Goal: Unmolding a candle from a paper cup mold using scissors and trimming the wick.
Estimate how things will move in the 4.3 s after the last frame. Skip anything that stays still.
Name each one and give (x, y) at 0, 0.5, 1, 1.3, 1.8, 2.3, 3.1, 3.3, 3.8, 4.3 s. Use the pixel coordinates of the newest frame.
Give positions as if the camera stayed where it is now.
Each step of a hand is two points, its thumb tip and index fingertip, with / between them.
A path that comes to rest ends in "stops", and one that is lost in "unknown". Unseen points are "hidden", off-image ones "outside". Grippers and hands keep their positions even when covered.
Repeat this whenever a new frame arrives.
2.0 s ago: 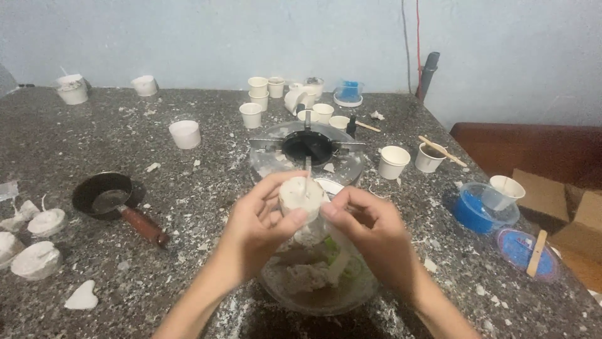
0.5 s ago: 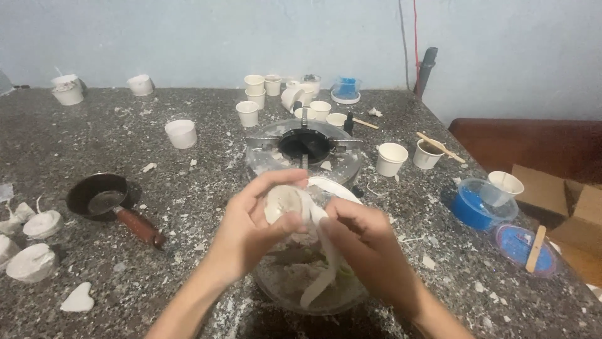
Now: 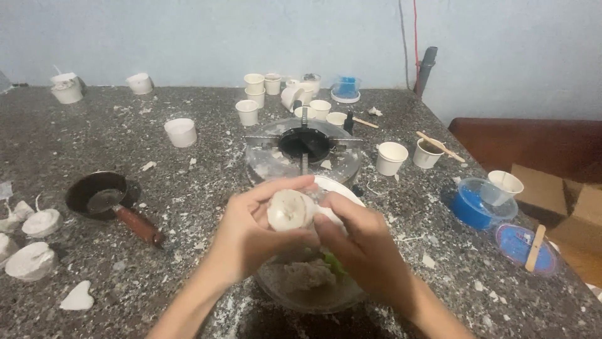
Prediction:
white wax candle with wick: (289, 210) (295, 204) (298, 211) (295, 207) (297, 213) (297, 228) (306, 203) (295, 203) (301, 218) (306, 209)
torn white paper cup mold: (320, 217) (318, 211) (321, 213) (325, 212) (318, 209) (332, 221) (335, 214) (324, 219) (341, 209) (342, 207)
left hand: (314, 240)/(312, 184) (306, 223)/(309, 192) (299, 226)/(307, 193) (306, 233)/(304, 185) (297, 247)/(307, 191) (291, 233)/(311, 205) (300, 203)/(304, 173) (305, 209)/(301, 186) (279, 215)/(321, 187) (294, 211)/(316, 183)
right hand: (316, 219)/(319, 237) (327, 213)/(318, 238) (326, 217)/(332, 235) (330, 218)/(316, 239) (320, 218)/(336, 248) (346, 217)/(338, 243) (323, 212)/(324, 233) (314, 220)/(315, 245) (365, 203)/(328, 217) (350, 209)/(345, 228)

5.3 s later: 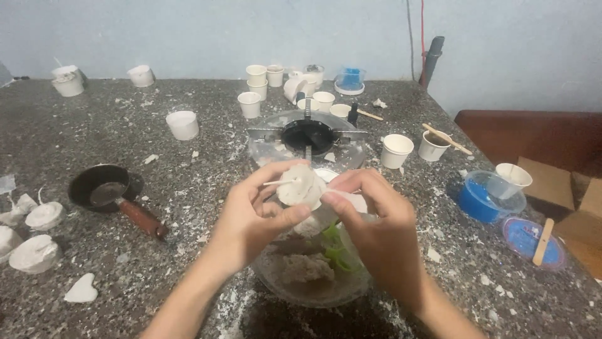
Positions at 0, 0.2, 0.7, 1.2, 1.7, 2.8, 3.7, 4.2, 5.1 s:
white wax candle with wick: (301, 187) (303, 188) (294, 188) (292, 184) (300, 191) (299, 171) (296, 195) (291, 191) (272, 185)
torn white paper cup mold: (337, 207) (327, 210) (340, 187) (341, 193) (343, 203) (330, 189) (341, 181) (329, 173) (462, 167)
left hand: (314, 212)/(309, 167) (315, 209)/(310, 169) (278, 191)/(316, 169) (298, 192)/(306, 164) (313, 213)/(304, 171) (292, 184)/(289, 155) (302, 218)/(310, 191) (294, 200)/(309, 181) (295, 212)/(287, 171)
right hand: (329, 198)/(330, 194) (334, 196)/(335, 203) (344, 191)/(349, 200) (338, 198)/(336, 198) (328, 201)/(327, 187) (325, 204)/(324, 198) (363, 176)/(361, 181) (364, 172)/(370, 179) (460, 143)/(453, 146)

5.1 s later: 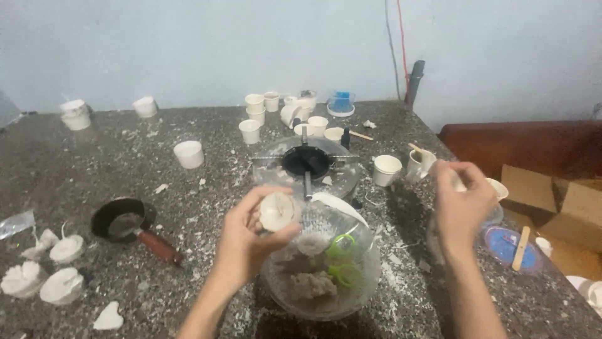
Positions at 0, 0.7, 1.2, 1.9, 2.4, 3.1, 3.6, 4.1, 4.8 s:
white wax candle with wick: (278, 212) (271, 216) (289, 225) (293, 223) (307, 233) (300, 231) (293, 223) (298, 223) (263, 201)
torn white paper cup mold: (442, 188) (402, 186) (415, 193) stops
left hand: (300, 234)/(291, 198) (294, 237)/(283, 198) (307, 240)/(285, 209) (306, 238)/(291, 205) (311, 252)/(308, 207) (308, 249)/(301, 210) (298, 240)/(299, 206) (299, 241)/(302, 206) (269, 210)/(262, 189)
right hand: (440, 165)/(435, 168) (401, 191)/(400, 174) (386, 190)/(383, 177) (343, 219)/(341, 207) (318, 235)/(322, 226) (322, 238)/(313, 222) (321, 241)/(316, 222) (310, 260)/(305, 230) (342, 240)/(346, 230)

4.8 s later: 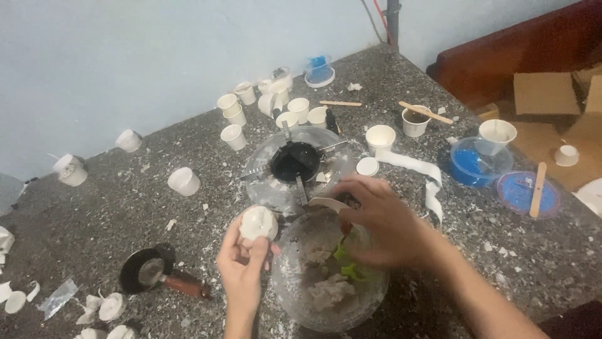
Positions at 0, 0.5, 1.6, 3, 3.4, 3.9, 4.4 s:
white wax candle with wick: (258, 225) (249, 226) (239, 144) (185, 167) (195, 163) (218, 151) (229, 139)
green-handled scissors: (346, 261) (342, 244) (310, 125) (193, 198) (211, 198) (252, 189) (309, 124)
left hand: (265, 236)/(255, 211) (228, 227)/(261, 207) (205, 150)/(240, 132) (172, 178)/(189, 156) (175, 178)/(192, 152) (195, 160)/(222, 137) (204, 147)/(239, 118)
right hand: (343, 245)/(345, 234) (345, 225)/(344, 230) (359, 80)/(350, 92) (204, 234)/(188, 215) (227, 186)/(230, 192) (255, 199)/(252, 201) (301, 147)/(299, 122)

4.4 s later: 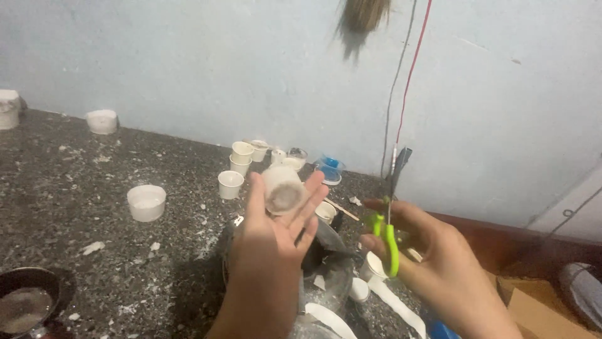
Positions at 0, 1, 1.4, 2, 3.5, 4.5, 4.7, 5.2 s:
white wax candle with wick: (282, 191) (327, 178) (334, 176) (333, 175) (333, 174) (340, 185) stops
green-handled scissors: (388, 226) (390, 227) (398, 229) (409, 225) (408, 227) stops
left hand: (256, 185)/(300, 177) (359, 200)/(320, 140) (375, 204)/(323, 133) (366, 209)/(332, 127) (364, 217)/(337, 126) (377, 221)/(330, 135) (384, 214)/(336, 125) (383, 208)/(332, 122)
right hand: (361, 243)/(358, 214) (386, 272)/(379, 225) (391, 278)/(386, 220) (419, 264)/(406, 214) (427, 261)/(411, 221) (408, 290)/(405, 222) (411, 285)/(406, 221) (423, 280)/(413, 226)

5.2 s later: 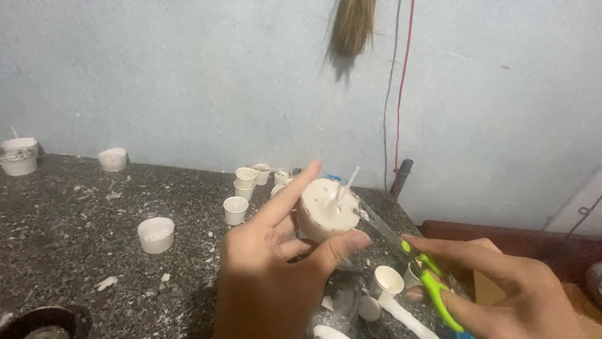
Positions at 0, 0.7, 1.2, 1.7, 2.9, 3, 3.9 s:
white wax candle with wick: (328, 209) (333, 210) (337, 215) (329, 213) (321, 210) (320, 211) (326, 222)
green-handled scissors: (406, 248) (417, 249) (406, 261) (401, 268) (399, 263) stops
left hand: (371, 231)/(319, 151) (364, 239)/(322, 168) (372, 249)/(329, 172) (367, 249)/(319, 171) (360, 240)/(308, 167) (356, 236)/(308, 166) (370, 257)/(326, 170)
right hand: (427, 297)/(411, 242) (422, 297)/(419, 252) (410, 328)/(403, 257) (416, 324)/(396, 260) (417, 330)/(391, 261) (420, 336)/(389, 255) (411, 315)/(395, 248)

